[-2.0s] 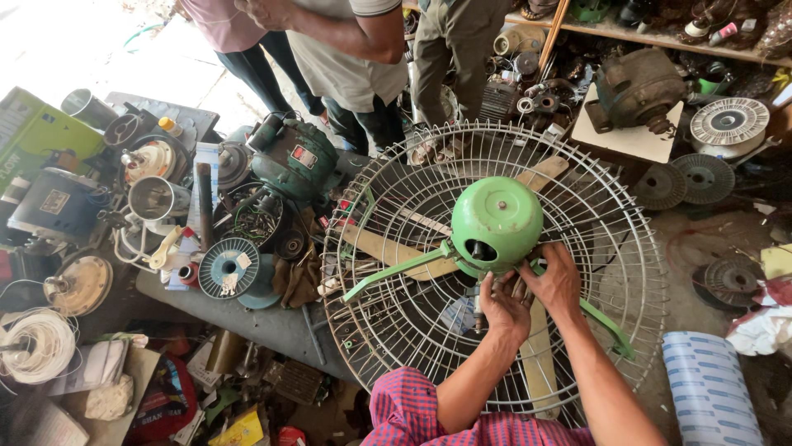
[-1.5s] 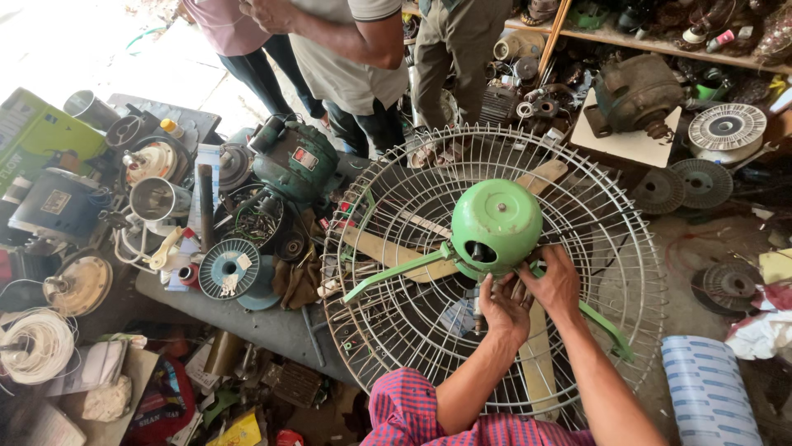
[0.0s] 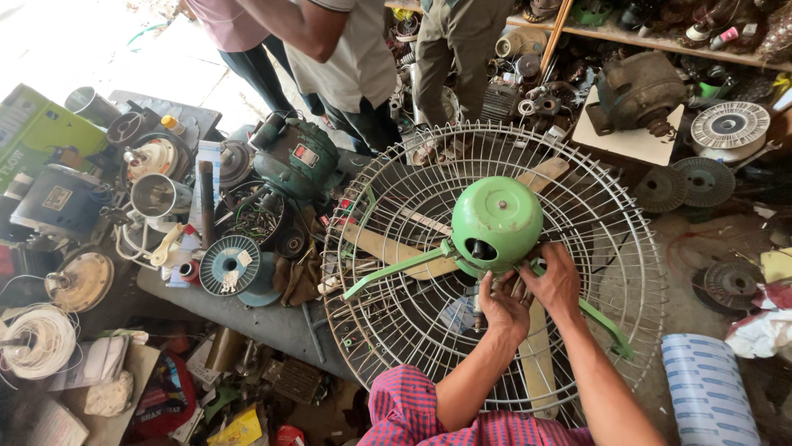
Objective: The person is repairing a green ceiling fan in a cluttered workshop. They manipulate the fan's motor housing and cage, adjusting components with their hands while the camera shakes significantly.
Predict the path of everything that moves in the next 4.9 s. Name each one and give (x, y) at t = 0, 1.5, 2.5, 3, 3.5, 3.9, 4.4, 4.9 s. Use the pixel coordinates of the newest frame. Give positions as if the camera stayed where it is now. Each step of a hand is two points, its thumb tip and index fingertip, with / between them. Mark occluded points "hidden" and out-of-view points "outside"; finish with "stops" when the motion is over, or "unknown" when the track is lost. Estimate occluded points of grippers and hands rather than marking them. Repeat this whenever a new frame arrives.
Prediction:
left hand: (488, 275)/(510, 274) (489, 276)/(511, 276) (487, 270)/(510, 270) (489, 277)/(512, 276) (485, 277)/(511, 275) (485, 279)/(512, 274) (522, 310)/(520, 293) (527, 310)/(525, 292)
right hand: (523, 263)/(536, 256) (522, 264)/(536, 257) (520, 258)/(534, 251) (526, 264)/(539, 257) (523, 264)/(538, 260) (547, 292)/(543, 296) (536, 286)/(530, 276) (528, 281)/(523, 273)

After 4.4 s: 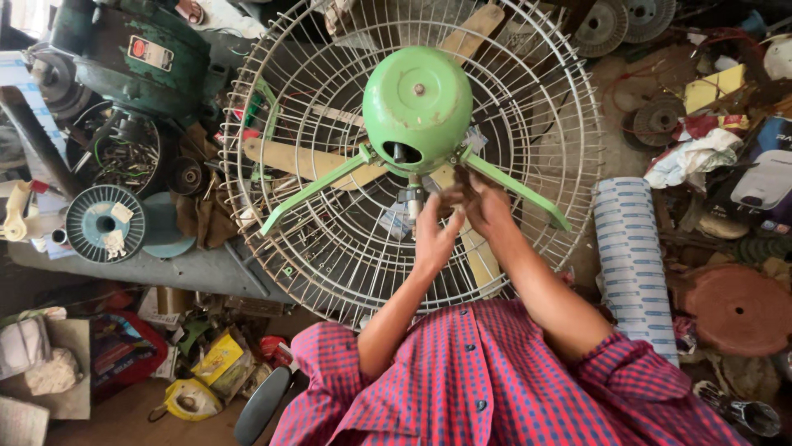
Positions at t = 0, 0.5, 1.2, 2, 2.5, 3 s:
right hand: (473, 173)/(466, 162) (464, 168)/(458, 159) (466, 165)/(453, 157) (464, 164)/(456, 158) (450, 151)/(434, 150) (449, 173)/(437, 161)

